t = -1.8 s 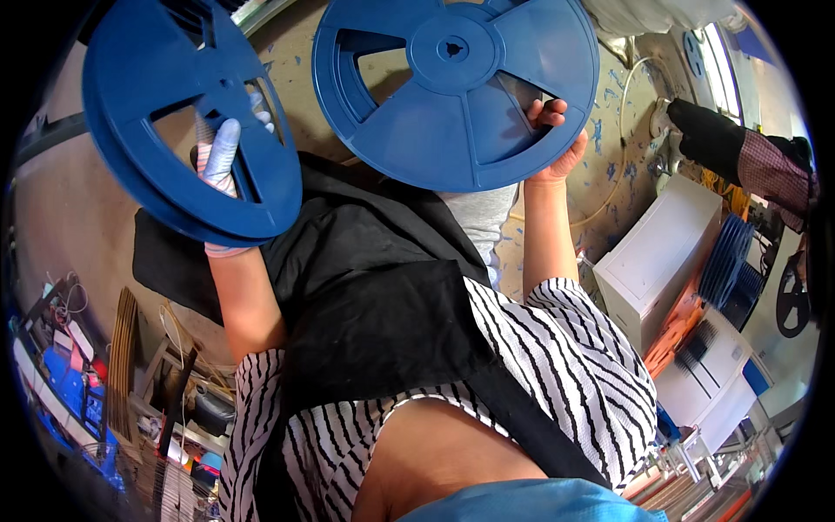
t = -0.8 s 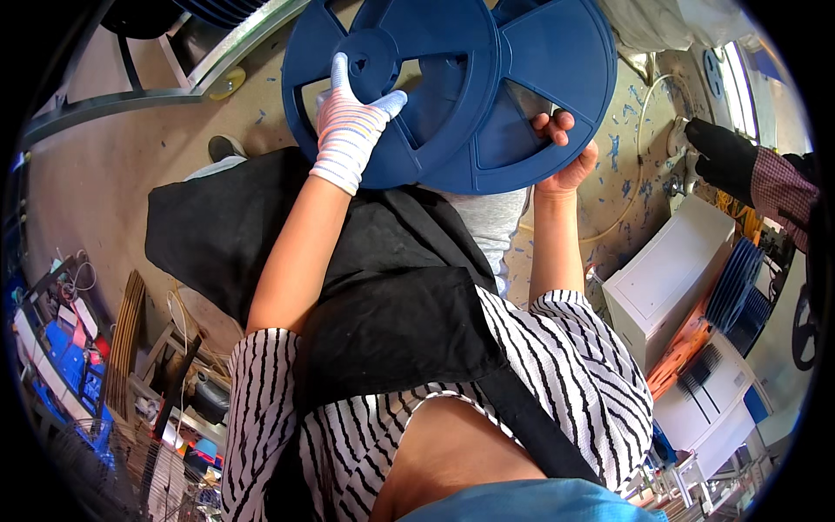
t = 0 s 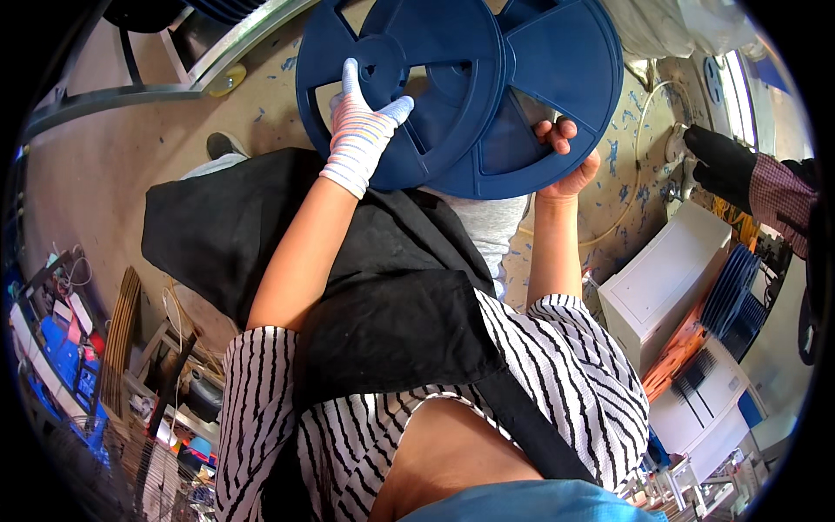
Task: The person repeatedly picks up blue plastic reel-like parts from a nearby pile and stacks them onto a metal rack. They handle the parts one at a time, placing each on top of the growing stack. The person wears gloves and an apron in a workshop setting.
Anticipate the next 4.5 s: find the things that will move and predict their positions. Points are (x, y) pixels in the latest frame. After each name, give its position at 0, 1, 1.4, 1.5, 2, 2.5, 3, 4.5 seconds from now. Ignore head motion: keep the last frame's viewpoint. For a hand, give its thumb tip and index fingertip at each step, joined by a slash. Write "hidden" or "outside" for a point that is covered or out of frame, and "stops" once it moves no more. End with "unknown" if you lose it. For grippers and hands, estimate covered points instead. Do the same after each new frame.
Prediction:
blue plastic reel stack: (391, 76) (325, 80) (278, 77) (272, 77) (244, 96) (320, 64) (433, 72) (196, 145)
blue plastic reel: (538, 85) (480, 76) (477, 88) (476, 89) (467, 77) (452, 66) (538, 59) (500, 48)
left hand: (406, 106)/(350, 61) (339, 86)/(316, 59) (301, 95)/(323, 79) (300, 95)/(322, 78) (274, 115)/(284, 87) (331, 103)/(295, 60) (431, 107)/(392, 50) (174, 207)/(216, 123)
right hand: (594, 152)/(569, 128) (598, 148)/(584, 139) (596, 150)/(584, 150) (596, 151)/(584, 151) (594, 126)/(583, 116) (584, 111)/(556, 101) (550, 98)/(536, 71) (613, 127)/(599, 92)

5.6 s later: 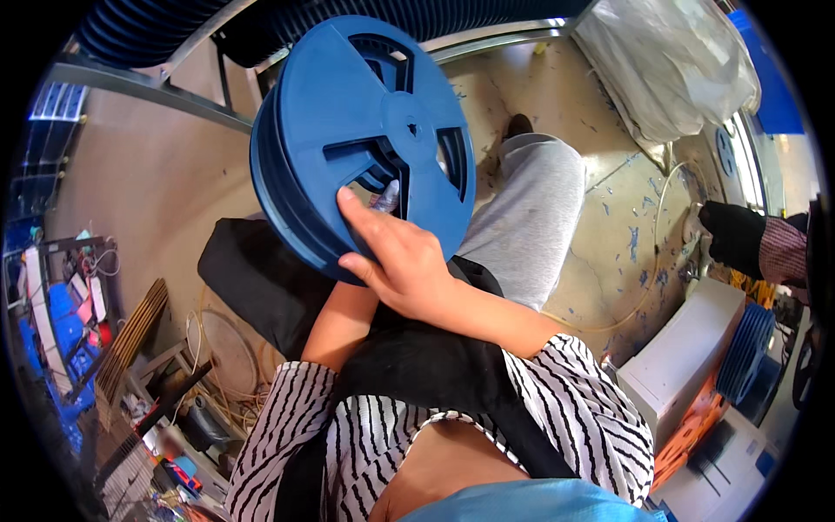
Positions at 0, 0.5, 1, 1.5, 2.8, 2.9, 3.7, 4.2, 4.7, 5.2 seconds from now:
blue plastic reel stack: (342, 157) (340, 160) (290, 165) (289, 142) (305, 62) (309, 64) hidden hidden hidden hidden
left hand: (391, 181)/(414, 159) (328, 187)/(377, 162) (290, 183)/(327, 150) (294, 146)/(311, 139) (303, 58)/(306, 58) (305, 62)/(308, 60) (316, 138)/(334, 141) (380, 170)/(374, 174) (384, 157)/(379, 164) (401, 182)/(401, 184)
right hand: (351, 260)/(350, 195) (355, 262)/(327, 219) (545, 120)/(543, 103) (517, 125)/(514, 114) (491, 142)/(489, 126) (492, 144)/(490, 128) (503, 153)/(504, 136) (678, 319)/(683, 324) (746, 376)/(746, 395) (716, 375)/(746, 360)

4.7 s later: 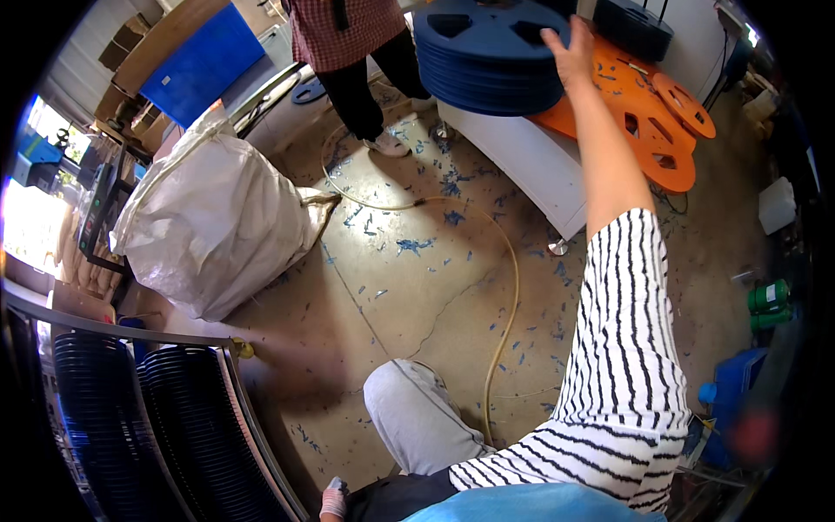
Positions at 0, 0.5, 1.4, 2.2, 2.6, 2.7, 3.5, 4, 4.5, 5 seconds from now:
blue plastic reel stack: (492, 50) (490, 49) (345, 112) (350, 499) (350, 501) (350, 498) (321, 494) (320, 492) (319, 495) (323, 482)
blue plastic reel: hidden hidden hidden hidden hidden hidden hidden (316, 497) outside outside
left hand: (336, 476)/(342, 478) (353, 474)/(356, 471) (324, 468)/(321, 457) (315, 516)/(316, 501) outside/(305, 507) outside/(305, 508) outside (340, 496)/(310, 506) outside outside
right hand: (541, 40)/(570, 24) (554, 92)/(522, 38) (497, 126)/(454, 103) (393, 465)/(373, 486) (357, 453)/(358, 444) (353, 449)/(356, 444) (323, 460)/(317, 465) (319, 465)/(311, 465) (323, 458)/(317, 469) (318, 446)/(314, 456)

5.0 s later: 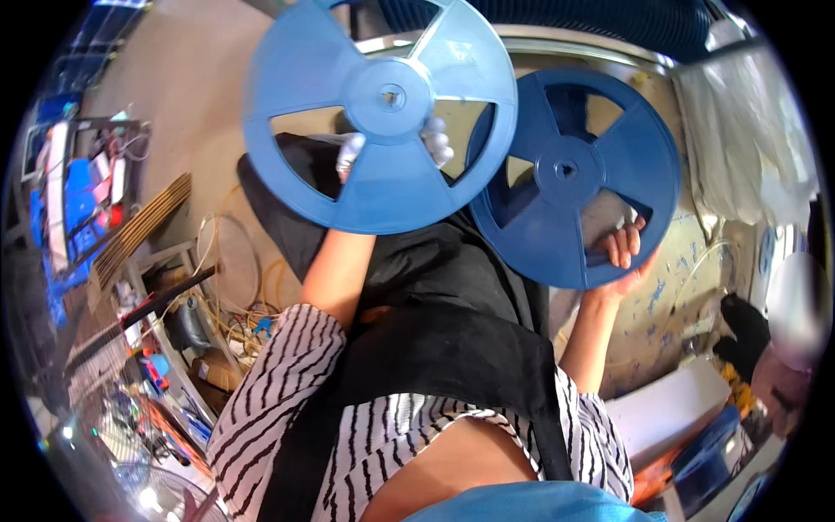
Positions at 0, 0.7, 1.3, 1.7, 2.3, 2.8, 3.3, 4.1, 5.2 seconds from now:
blue plastic reel stack: (571, 174) (594, 185) (604, 177) (607, 176) (593, 173) (632, 185) (597, 179) (605, 189) (618, 201)
blue plastic reel: (386, 100) (400, 125) (373, 112) (369, 104) (468, 142) (551, 150) (368, 117) (381, 122) hidden
left hand: (349, 171)/(423, 116) (358, 177)/(443, 142) (337, 139)/(409, 106) (356, 127)/(408, 112) (483, 144)/(463, 101) (540, 175)/(527, 122) (353, 156)/(411, 131) (360, 160)/(425, 133) unknown
right hand: (661, 245)/(643, 219) (670, 270)/(657, 244) (676, 274)/(664, 251) (670, 276)/(665, 251) (672, 271)/(662, 242) (642, 242)/(627, 215) (667, 264)/(650, 256) (679, 277)/(656, 266) (647, 277)/(634, 256)

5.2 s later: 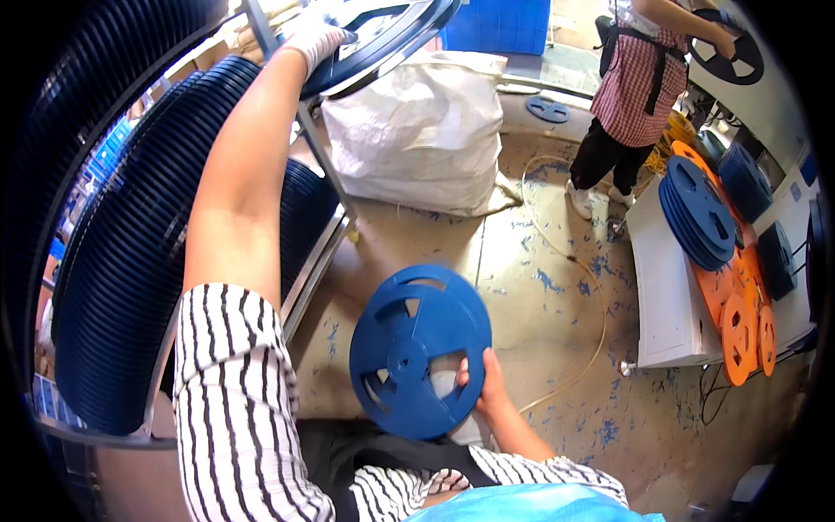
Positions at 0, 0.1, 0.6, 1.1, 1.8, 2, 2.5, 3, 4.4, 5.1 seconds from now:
blue plastic reel stack: (416, 352) (428, 350) (401, 365) (382, 352) (391, 349) (388, 336) (397, 332) (392, 334) (394, 386) (376, 396)
blue plastic reel: (376, 37) (375, 32) (241, 372) (265, 447) (370, 351) (325, 371) (261, 442) (256, 435) (298, 435) (299, 448)
left hand: (350, 37)/(332, 17) (375, 20)/outside (267, 387)/(260, 371) (283, 451)/(279, 442) (378, 374)/(341, 346) (331, 395)/(307, 371) (268, 467)/(278, 430) (255, 464)/(269, 425) (323, 449)/(338, 424) (325, 453)/(342, 423)
right hand: (490, 347)/(473, 349) (497, 351)/(480, 349) (487, 339)/(466, 358) (459, 338)/(447, 346) (446, 348)/(432, 341) (457, 348)/(441, 347) (474, 328)/(458, 340) (470, 328)/(455, 343) (439, 340)/(446, 324) (401, 435)/(393, 431)

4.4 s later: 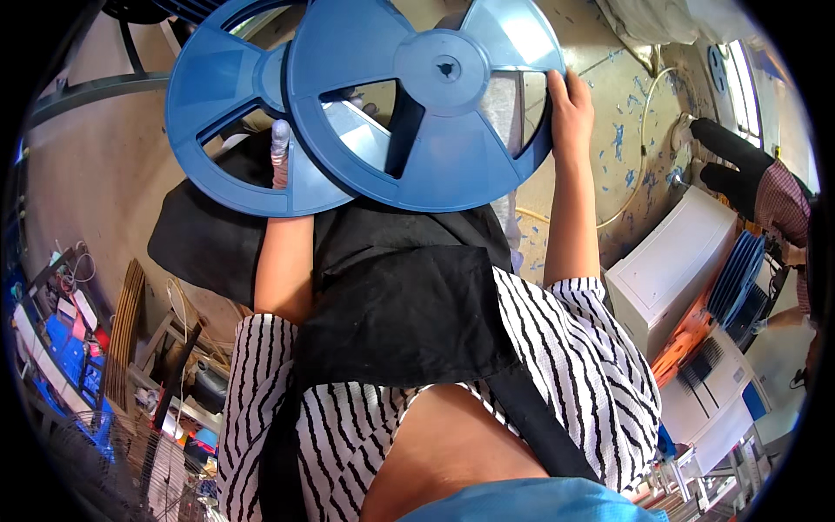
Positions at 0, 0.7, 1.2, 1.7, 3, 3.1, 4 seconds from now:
blue plastic reel stack: (437, 78) (433, 77) (435, 75) (436, 74) (265, 89) (245, 104) hidden
blue plastic reel: (261, 94) (255, 116) hidden hidden (234, 127) (224, 140) (179, 166)
right hand: (548, 74)/(560, 65) (430, 151)/(427, 139) (432, 152)/(427, 141) (429, 151)/(427, 140) (271, 213)/(256, 174) (262, 229)/(247, 194) (487, 21)/outside

